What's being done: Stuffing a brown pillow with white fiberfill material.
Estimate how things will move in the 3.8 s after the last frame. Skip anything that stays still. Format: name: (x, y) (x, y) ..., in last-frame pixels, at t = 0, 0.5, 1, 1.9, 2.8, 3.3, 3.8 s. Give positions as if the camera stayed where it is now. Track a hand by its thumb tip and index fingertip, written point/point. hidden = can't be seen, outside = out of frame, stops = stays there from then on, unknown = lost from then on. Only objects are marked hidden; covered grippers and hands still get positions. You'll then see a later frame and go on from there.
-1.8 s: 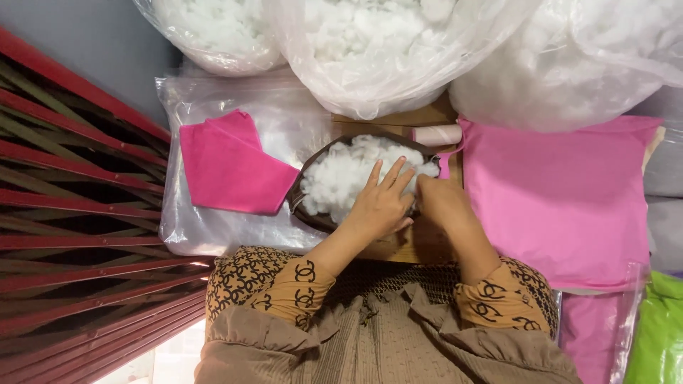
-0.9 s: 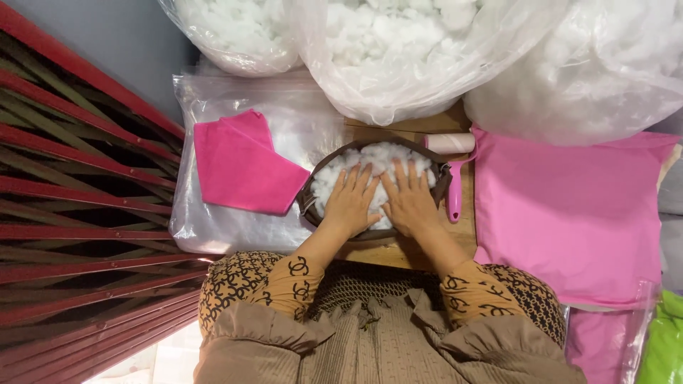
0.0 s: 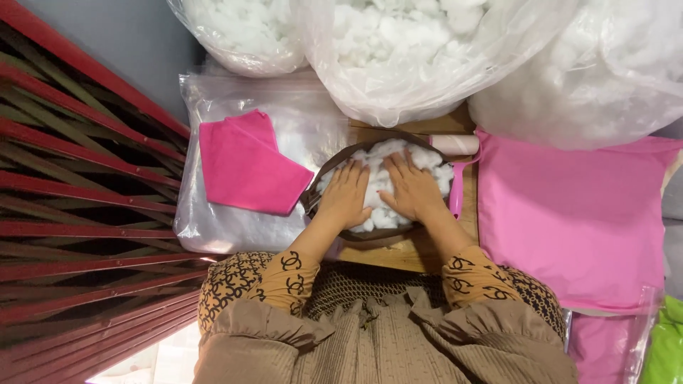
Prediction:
left hand: (370, 209)/(365, 165) (381, 194)/(374, 161) (385, 207)/(377, 164) (389, 225)/(389, 168) (387, 201)/(383, 168) (381, 192)/(374, 166) (373, 204)/(367, 167)
right hand: (380, 192)/(386, 159) (391, 187)/(402, 157) (396, 188)/(398, 152) (394, 220)/(385, 216) (403, 185)/(395, 158) (384, 178)/(380, 156) (378, 190)/(385, 161)

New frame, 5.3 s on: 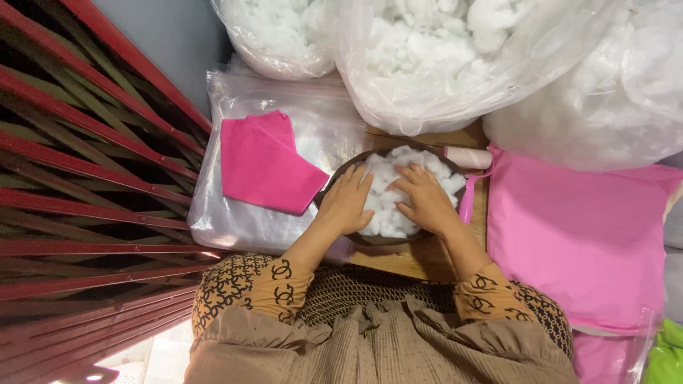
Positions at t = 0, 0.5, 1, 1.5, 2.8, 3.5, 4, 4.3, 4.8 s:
small white fiberfill tuft: hidden hidden hidden hidden hidden (433, 30) (414, 173) hidden hidden
left hand: (370, 213)/(369, 175) (379, 202)/(380, 169) (417, 89)/(441, 43) outside (422, 13)/outside (450, 40)/(448, 39) (396, 186)/(396, 180) (369, 185)/(379, 175) (386, 206)/(383, 179)
right hand: (400, 204)/(394, 188) (389, 191)/(389, 166) (442, 81)/(445, 49) (463, 64)/outside (510, 13)/outside (527, 63)/(536, 39) (414, 185)/(411, 172) (438, 185)/(418, 168) (397, 194)/(393, 182)

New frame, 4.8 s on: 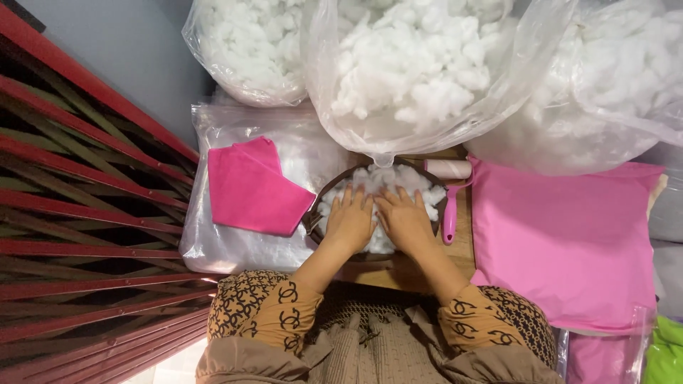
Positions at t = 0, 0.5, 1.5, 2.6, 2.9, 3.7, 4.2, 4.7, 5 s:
white fiberfill clump: hidden hidden (406, 175) (400, 181) (412, 191) (393, 178) (370, 172) (383, 185) (407, 183)
left hand: (372, 222)/(369, 196) (394, 165)/(400, 147) (421, 178)/(416, 149) (398, 186)/(401, 177) (404, 197)/(410, 184) (383, 185)/(394, 167) (371, 187)/(369, 161) (371, 193)/(376, 176) (362, 190)/(366, 176)
right hand: (383, 210)/(378, 198) (416, 160)/(420, 137) (422, 186)/(409, 160) (432, 195)/(433, 179) (432, 194)/(428, 186) (404, 190)/(407, 156) (423, 173)/(420, 157) (405, 185)/(408, 175) (427, 177)/(430, 169)

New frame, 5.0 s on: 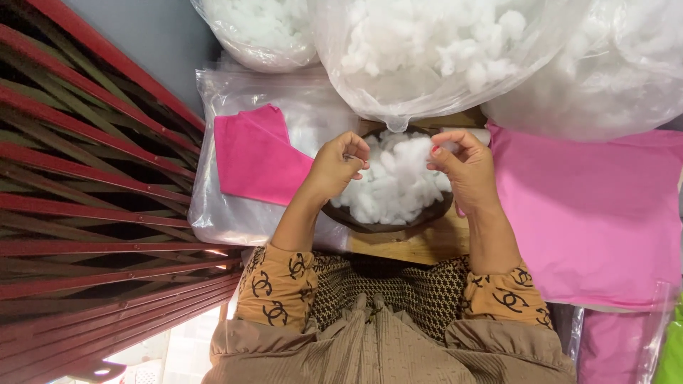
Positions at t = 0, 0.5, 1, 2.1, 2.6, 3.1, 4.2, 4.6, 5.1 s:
white fiberfill clump: (410, 156) (403, 155) (397, 156) (443, 154) (401, 157) (399, 164) hidden hidden hidden
left hand: (362, 165)/(367, 150) (387, 172)/(393, 138) (371, 162)/(376, 149) (359, 157)/(364, 147) (397, 171)/(397, 148) (374, 167)/(375, 161) (385, 184)/(385, 150) (389, 187)/(388, 158) (422, 38)/outside
right hand: (431, 149)/(434, 140) (421, 154)/(426, 140) (419, 156)/(421, 145) (453, 143)/(461, 126) (403, 165)/(408, 140) (425, 162)/(426, 152) (394, 179)/(391, 149) (400, 186)/(396, 154) (450, 47)/outside

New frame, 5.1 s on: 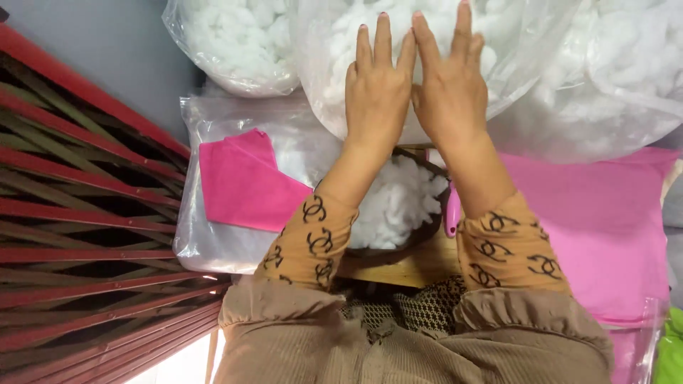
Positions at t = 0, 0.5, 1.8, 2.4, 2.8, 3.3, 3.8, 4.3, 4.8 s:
white fiberfill clump: hidden hidden (380, 168) (357, 171) (356, 173) (353, 177) (358, 182) hidden hidden
right hand: (422, 82)/(422, 23) (478, 1)/(487, 16) (393, 175)/(397, 152) (388, 182)/(388, 164) (387, 183)/(385, 175) (365, 211)/(364, 188) (372, 190)/(370, 180) (361, 207)/(367, 182) (374, 188)/(380, 165)

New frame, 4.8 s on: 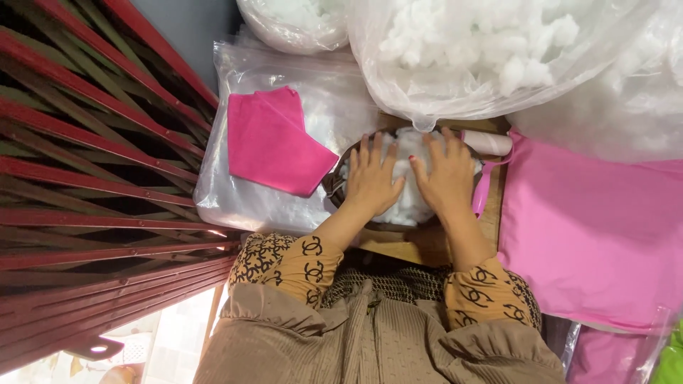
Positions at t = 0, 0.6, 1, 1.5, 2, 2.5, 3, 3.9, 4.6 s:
left hand: (402, 178)/(395, 145) (391, 207)/(397, 155) (387, 199)/(394, 159) (391, 183)/(392, 158) (358, 121)/(363, 109) (347, 108)/(350, 113) (389, 186)/(389, 151) (405, 184)/(402, 154) (407, 191)/(402, 150)
right hand: (412, 162)/(422, 138) (404, 193)/(409, 148) (411, 191)/(416, 148) (393, 181)/(399, 154) (392, 145)/(389, 132) (375, 112)/(372, 114) (397, 181)/(395, 149) (409, 170)/(419, 142) (412, 183)/(415, 150)

